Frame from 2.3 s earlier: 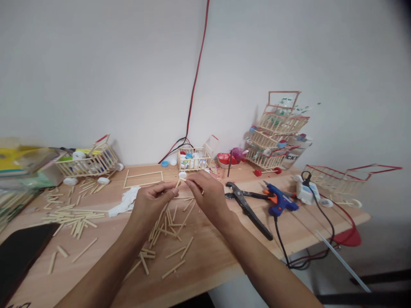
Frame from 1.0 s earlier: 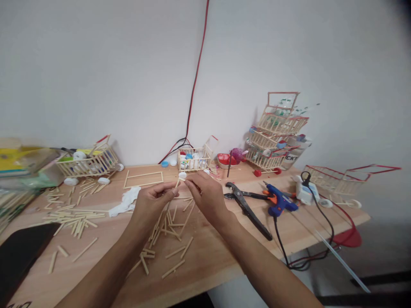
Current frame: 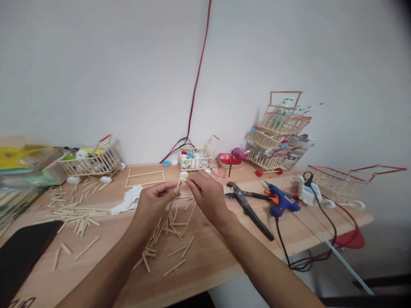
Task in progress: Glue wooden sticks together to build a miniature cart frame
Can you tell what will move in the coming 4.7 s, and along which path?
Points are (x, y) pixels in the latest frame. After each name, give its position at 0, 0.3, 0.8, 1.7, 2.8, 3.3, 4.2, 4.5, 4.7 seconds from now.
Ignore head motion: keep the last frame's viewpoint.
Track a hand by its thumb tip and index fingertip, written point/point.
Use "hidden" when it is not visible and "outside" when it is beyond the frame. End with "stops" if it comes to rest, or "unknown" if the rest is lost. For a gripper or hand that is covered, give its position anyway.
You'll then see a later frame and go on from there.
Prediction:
left hand: (181, 188)/(181, 182) (181, 188)/(181, 182) (182, 189)/(182, 182) (176, 184)/(178, 184) (171, 182)/(172, 190) (172, 184)/(172, 190) (172, 185)/(171, 187) stops
right hand: (188, 181)/(186, 184) (188, 181)/(186, 184) (189, 181)/(186, 185) (187, 181)/(184, 183) (175, 179)/(173, 182) (176, 180)/(176, 183) stops

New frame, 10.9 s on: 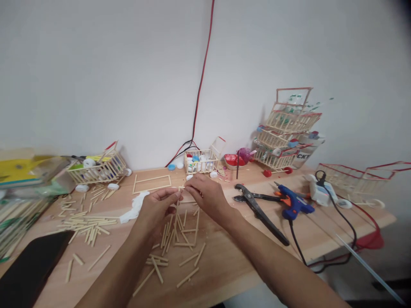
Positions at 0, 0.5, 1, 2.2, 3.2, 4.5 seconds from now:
rectangular wooden stick frame: (187, 216) (187, 218) (187, 217) (182, 208) (186, 203) (181, 214)
left hand: (183, 193)/(182, 193) (183, 193)/(181, 194) (183, 194)/(181, 195) (176, 188)/(172, 187) (176, 186)/(178, 186) (175, 184)/(172, 171)
right hand: (187, 187)/(185, 191) (187, 189)/(186, 192) (187, 189)/(186, 192) (194, 179)/(195, 187) (199, 177)/(200, 184) (190, 183)/(194, 192)

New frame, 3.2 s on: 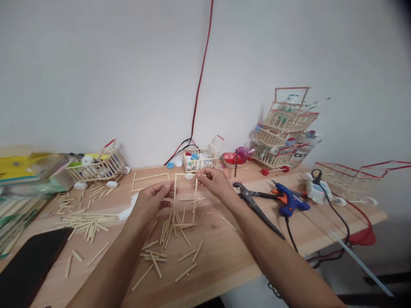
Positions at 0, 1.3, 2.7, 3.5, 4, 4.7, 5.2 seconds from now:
rectangular wooden stick frame: (185, 200) (180, 210) (178, 215) (178, 217) (177, 220) stops
left hand: (174, 183)/(177, 184) (174, 181)/(171, 168) (176, 187)/(176, 191) (178, 188)/(179, 195) (178, 189)/(179, 197) stops
right hand: (197, 175)/(198, 182) (189, 181)/(192, 189) (181, 191)/(183, 193) (179, 193)/(181, 196) (178, 196)/(181, 199) (179, 195)/(180, 199) (244, 161)/(240, 162)

